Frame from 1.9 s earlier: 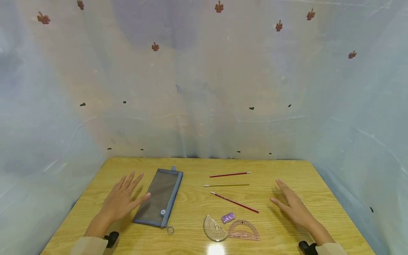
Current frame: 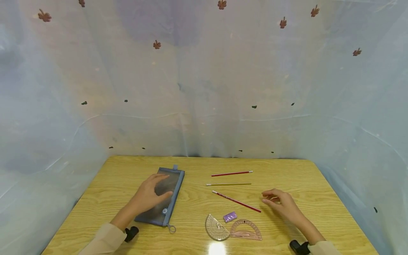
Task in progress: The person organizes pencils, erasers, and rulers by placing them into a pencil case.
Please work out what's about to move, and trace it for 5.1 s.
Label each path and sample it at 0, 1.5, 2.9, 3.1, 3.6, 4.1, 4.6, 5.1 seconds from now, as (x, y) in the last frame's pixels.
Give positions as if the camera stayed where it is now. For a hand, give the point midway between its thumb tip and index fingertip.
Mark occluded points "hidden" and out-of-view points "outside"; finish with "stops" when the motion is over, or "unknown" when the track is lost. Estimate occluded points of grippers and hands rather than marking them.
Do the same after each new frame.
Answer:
left hand: (168, 185) (176, 194) (174, 196) stops
right hand: (261, 198) (254, 206) (252, 210) stops

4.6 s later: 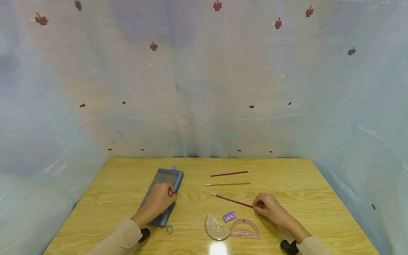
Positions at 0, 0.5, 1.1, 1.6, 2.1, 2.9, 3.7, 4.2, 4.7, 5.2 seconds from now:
red pencil: (235, 201) (236, 203) (236, 202) (234, 201) (229, 199) (220, 195) (211, 194) (206, 193) (202, 190) (198, 188)
right hand: (251, 209) (252, 208) (252, 207) (250, 205) (246, 204) (235, 200) (226, 198) (221, 196) (216, 194) (212, 192)

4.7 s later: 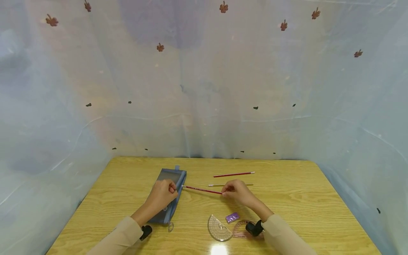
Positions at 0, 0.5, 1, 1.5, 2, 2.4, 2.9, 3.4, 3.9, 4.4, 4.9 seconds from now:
red pencil: (205, 191) (201, 189) (196, 186) (192, 186) (190, 186) (189, 185) (188, 184) (188, 184) (188, 184) stops
right hand: (219, 194) (215, 192) (210, 191) (204, 191) (200, 190) (197, 189) (194, 188) (192, 188) (191, 188) (191, 189) (188, 191)

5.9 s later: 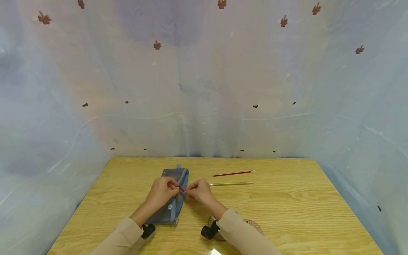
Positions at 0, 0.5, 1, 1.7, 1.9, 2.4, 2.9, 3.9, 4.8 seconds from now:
right hand: (183, 194) (179, 195) (177, 195) (173, 195) (175, 194) (179, 191) (184, 187) (195, 184) (212, 179)

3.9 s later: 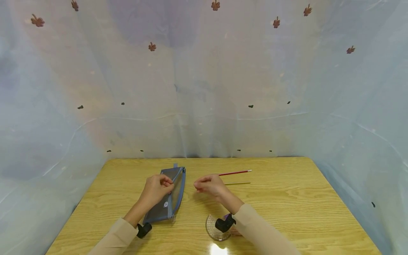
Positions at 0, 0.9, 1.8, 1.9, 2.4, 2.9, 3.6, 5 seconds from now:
right hand: (192, 184) (209, 179) (220, 177) (221, 177) (224, 177) (230, 176) (235, 173) (243, 178)

